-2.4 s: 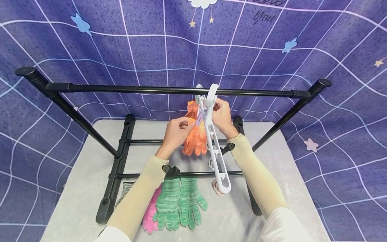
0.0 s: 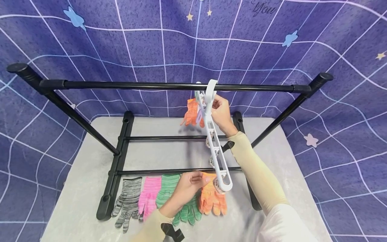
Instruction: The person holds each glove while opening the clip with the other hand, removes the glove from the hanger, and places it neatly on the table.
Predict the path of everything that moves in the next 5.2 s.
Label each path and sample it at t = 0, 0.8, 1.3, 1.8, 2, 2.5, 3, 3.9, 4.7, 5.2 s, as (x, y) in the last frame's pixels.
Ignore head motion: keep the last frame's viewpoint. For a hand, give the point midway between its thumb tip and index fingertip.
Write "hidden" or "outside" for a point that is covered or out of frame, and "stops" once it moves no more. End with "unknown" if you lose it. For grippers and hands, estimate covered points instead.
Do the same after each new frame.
left hand: (204, 178) (205, 185) (205, 186) (205, 186) (207, 189) (201, 183) (202, 179) stops
right hand: (200, 102) (201, 100) (208, 101) (208, 94) (206, 94) (204, 95) stops

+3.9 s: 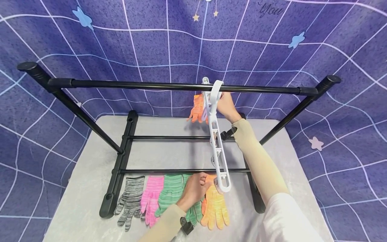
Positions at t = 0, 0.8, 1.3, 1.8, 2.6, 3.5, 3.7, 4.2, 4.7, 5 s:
left hand: (206, 181) (205, 181) (205, 181) (204, 181) (191, 158) (189, 102) (192, 98) (197, 100) stops

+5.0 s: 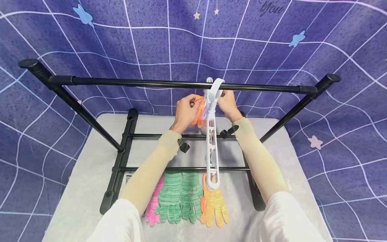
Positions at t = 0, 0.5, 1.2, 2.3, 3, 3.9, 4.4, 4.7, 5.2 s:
orange knit glove: (200, 112) (199, 113) (199, 116) (197, 128) (200, 160) (224, 193) (238, 203) (239, 202) (235, 197)
left hand: (197, 99) (196, 100) (195, 103) (190, 115) (197, 147) (214, 179) (228, 188) (232, 186) (229, 178)

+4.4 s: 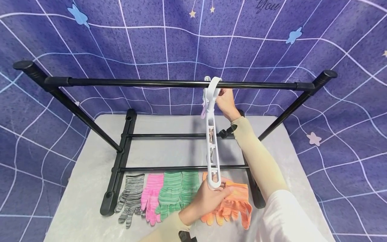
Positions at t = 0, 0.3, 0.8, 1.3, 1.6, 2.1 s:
left hand: (227, 187) (231, 184) (228, 176) (225, 174) stops

